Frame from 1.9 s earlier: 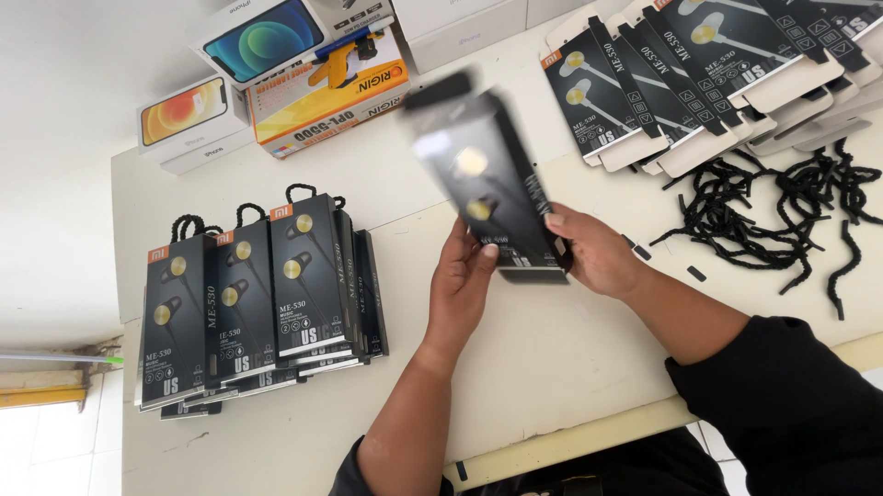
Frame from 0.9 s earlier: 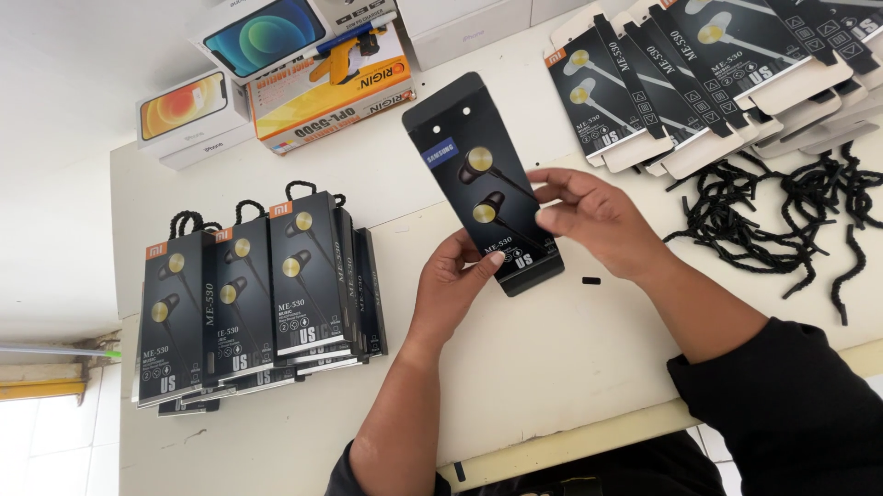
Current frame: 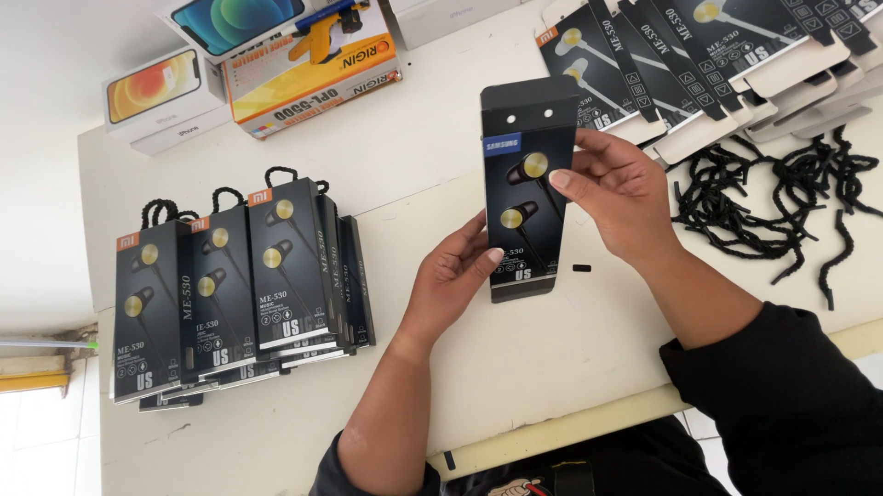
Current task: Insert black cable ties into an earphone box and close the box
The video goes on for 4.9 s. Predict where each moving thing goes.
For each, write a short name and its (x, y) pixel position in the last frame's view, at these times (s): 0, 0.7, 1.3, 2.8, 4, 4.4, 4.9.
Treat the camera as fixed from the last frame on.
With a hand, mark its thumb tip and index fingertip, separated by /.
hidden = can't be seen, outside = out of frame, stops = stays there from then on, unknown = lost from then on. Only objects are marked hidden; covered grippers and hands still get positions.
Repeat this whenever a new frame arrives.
black Samsung ME-530 earphone box: (527, 189) (471, 175) (464, 215) (520, 196) (463, 184) (470, 195) (491, 213)
left hand: (500, 254)/(488, 212) (462, 230)/(440, 189) (430, 221)/(439, 194) (494, 260)/(489, 219) (434, 222)/(396, 195) (461, 231)/(450, 198) (471, 242)/(471, 211)
right hand: (554, 180)/(557, 137) (523, 225)/(516, 175) (520, 236)/(500, 201) (536, 176)/(536, 165) (516, 226)/(515, 212) (523, 211)/(515, 189) (529, 193)/(527, 176)

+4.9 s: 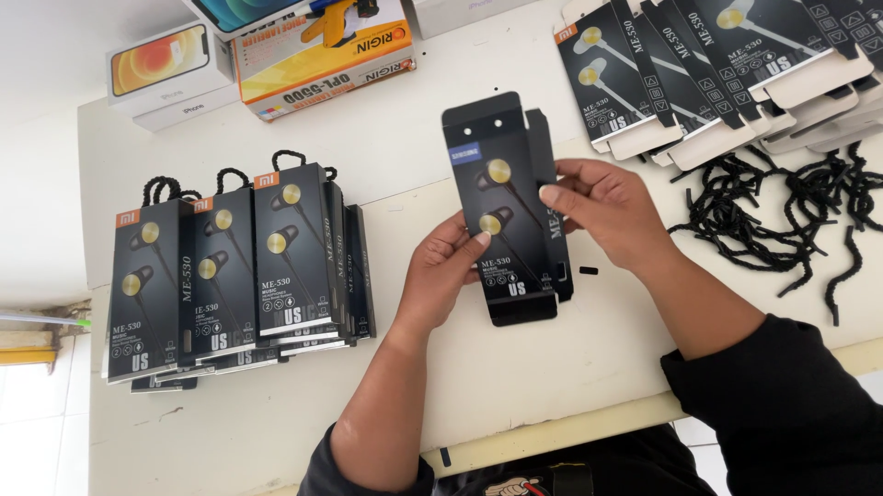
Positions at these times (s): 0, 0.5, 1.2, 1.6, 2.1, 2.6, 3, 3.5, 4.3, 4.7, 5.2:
black Samsung ME-530 earphone box: (506, 209) (537, 214) (471, 174) (464, 174) (462, 176) (492, 182) (493, 189) (491, 193) (502, 195) (524, 212) (547, 215)
left hand: (484, 237)/(485, 207) (521, 271)/(506, 209) (486, 230)/(467, 195) (483, 228)/(463, 198) (478, 228)/(459, 196) (491, 241)/(494, 202) (456, 220)/(451, 190) (471, 219)/(472, 189) (468, 219)/(456, 185) (506, 248)/(503, 210) (527, 268)/(531, 222)
right hand: (546, 191)/(544, 174) (569, 164)/(573, 156) (528, 237)/(518, 197) (529, 235)/(512, 195) (530, 244)/(509, 193) (540, 202)/(538, 163) (534, 212)/(537, 180) (524, 220)/(538, 169) (535, 213)/(528, 192) (544, 175)/(538, 154) (556, 161)/(564, 156)

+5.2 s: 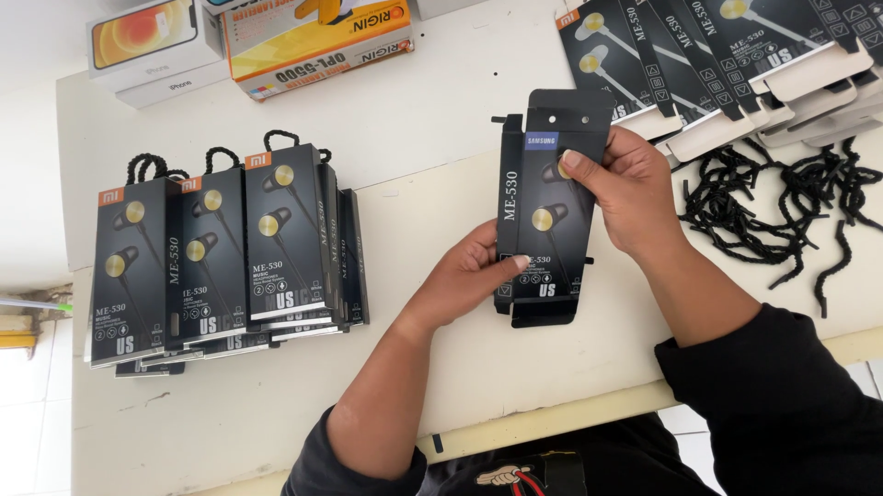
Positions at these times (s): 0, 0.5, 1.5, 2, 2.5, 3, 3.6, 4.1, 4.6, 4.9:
black Samsung ME-530 earphone box: (549, 207) (532, 198) (493, 162) (495, 163) (482, 210) (494, 212) (510, 214) (516, 186) (503, 192) (470, 190)
left hand: (527, 260)/(532, 213) (519, 251)/(517, 207) (468, 204)/(452, 164) (474, 211)/(464, 171) (458, 192)/(452, 170) (474, 199)/(464, 171) (497, 218)/(489, 182) (492, 219)/(486, 180) (491, 201)/(494, 172) (517, 232)/(453, 173)
right hand: (560, 151)/(568, 147) (529, 192)/(535, 173) (529, 215)/(532, 207) (528, 233)/(523, 201) (521, 264)/(507, 230) (520, 249)/(517, 222) (523, 216)/(523, 198) (528, 199)/(528, 176) (523, 213)/(530, 168) (515, 263)/(507, 183)

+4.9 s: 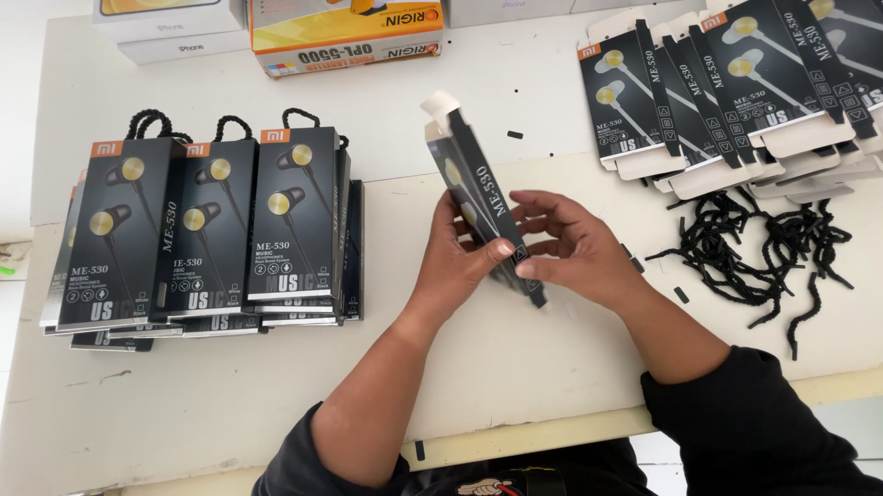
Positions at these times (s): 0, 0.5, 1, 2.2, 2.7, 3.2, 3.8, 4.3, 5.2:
black Samsung ME-530 earphone box: (483, 200) (507, 194) (496, 183) (494, 183) (488, 176) (505, 184) (499, 180) (512, 182) (464, 160)
left hand: (529, 246)/(466, 181) (490, 212)/(471, 170) (460, 198)/(466, 180) (471, 204)/(465, 179) (483, 210)/(461, 182) (504, 226)/(479, 191) (498, 220)/(471, 186) (509, 229)/(484, 190) (447, 204)/(440, 170)
right hand: (518, 277)/(518, 198) (547, 222)/(543, 190) (564, 209)/(559, 156) (538, 266)/(539, 231) (511, 274)/(500, 247) (516, 275)/(504, 269) (515, 274)/(507, 267) (511, 277)/(510, 268) (549, 246)/(592, 164)

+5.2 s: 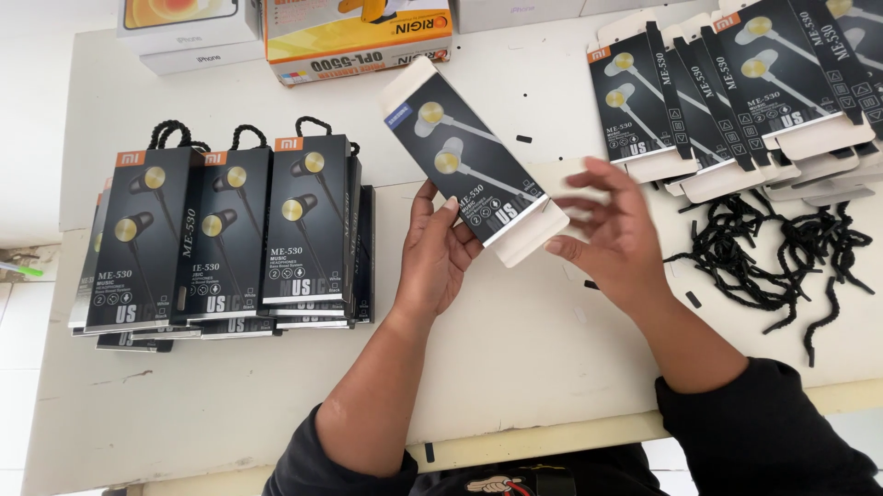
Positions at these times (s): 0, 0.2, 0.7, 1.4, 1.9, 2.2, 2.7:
black Samsung ME-530 earphone box: (466, 161) (468, 158) (474, 160) (477, 158) (487, 154) (465, 170) (465, 169)
left hand: (449, 205)/(443, 171) (456, 208)/(445, 174) (458, 212)/(449, 179) (468, 218)/(448, 181) (470, 211)/(437, 166) stops
right hand: (551, 245)/(594, 163) (546, 251)/(549, 193) (539, 262)/(549, 198) (525, 250)/(539, 222) (548, 237)/(564, 201) (532, 245)/(539, 195) (544, 248)/(547, 199)

